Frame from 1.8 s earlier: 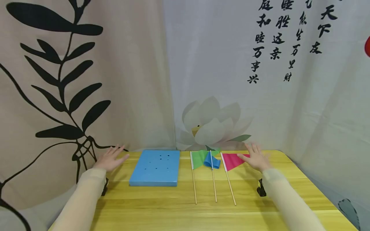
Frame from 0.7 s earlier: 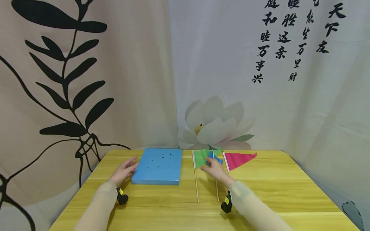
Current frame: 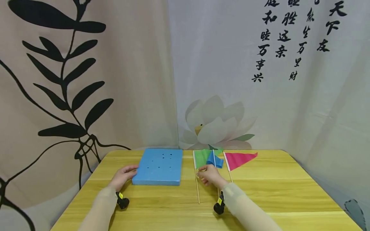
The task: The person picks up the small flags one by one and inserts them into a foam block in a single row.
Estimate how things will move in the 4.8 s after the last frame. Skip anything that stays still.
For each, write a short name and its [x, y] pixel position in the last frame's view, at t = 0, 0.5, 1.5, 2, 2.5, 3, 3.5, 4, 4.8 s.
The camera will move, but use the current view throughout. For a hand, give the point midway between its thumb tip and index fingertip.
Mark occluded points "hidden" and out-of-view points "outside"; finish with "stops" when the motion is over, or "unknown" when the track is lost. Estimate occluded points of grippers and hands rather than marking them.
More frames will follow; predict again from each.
green pennant flag on a stick: [198, 161] [198, 161] [199, 160] [198, 158] [199, 149] [202, 136] [198, 126] [194, 125] [185, 127]
right hand: [194, 172] [194, 178] [194, 170] [192, 168] [192, 160] [193, 150] [186, 142] [178, 141] [168, 142]

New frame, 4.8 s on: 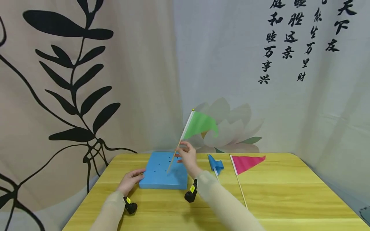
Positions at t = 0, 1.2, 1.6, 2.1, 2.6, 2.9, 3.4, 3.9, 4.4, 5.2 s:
green pennant flag on a stick: [191, 130] [179, 131] [176, 131] [168, 136] [163, 138] [168, 141] stops
right hand: [174, 145] [161, 145] [159, 147] [155, 150] [154, 150] [157, 151] [178, 152] [208, 162] [217, 182] [217, 186]

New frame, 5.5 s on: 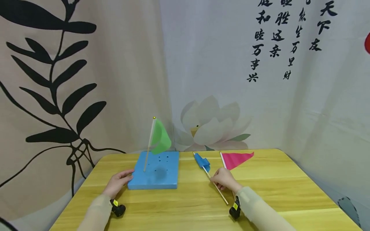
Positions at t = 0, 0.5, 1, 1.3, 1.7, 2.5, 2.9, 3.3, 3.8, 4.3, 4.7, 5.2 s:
blue pennant flag on a stick: [204, 164] [206, 164] [203, 163] [201, 153] [208, 137] [217, 136] [217, 139] [219, 132] [210, 130] [200, 129] [197, 126] [184, 129]
right hand: [209, 182] [211, 177] [208, 177] [207, 170] [208, 159] [207, 154] [205, 156] [203, 155] [195, 150] [182, 147] [176, 145] [164, 147]

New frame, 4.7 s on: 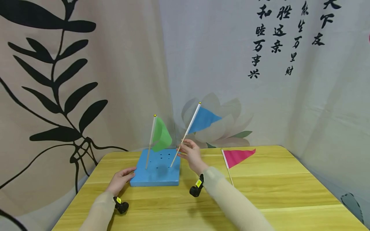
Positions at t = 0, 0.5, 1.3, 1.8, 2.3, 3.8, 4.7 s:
blue pennant flag on a stick: [198, 124] [185, 127] [178, 127] [177, 126] [175, 128] [174, 135] [174, 135]
right hand: [177, 143] [165, 144] [160, 146] [159, 145] [158, 147] [197, 144] [226, 171]

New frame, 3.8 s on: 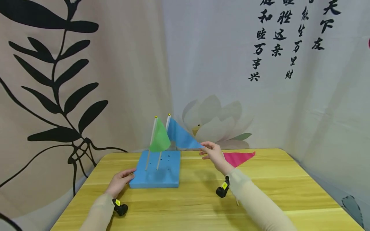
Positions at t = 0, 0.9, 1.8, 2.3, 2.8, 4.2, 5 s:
pink pennant flag on a stick: [234, 160] [234, 160] [234, 160] [234, 159] [235, 154] [246, 127] [222, 126]
right hand: [197, 146] [226, 174] [229, 175] [229, 175] [230, 170] [225, 145] [201, 145]

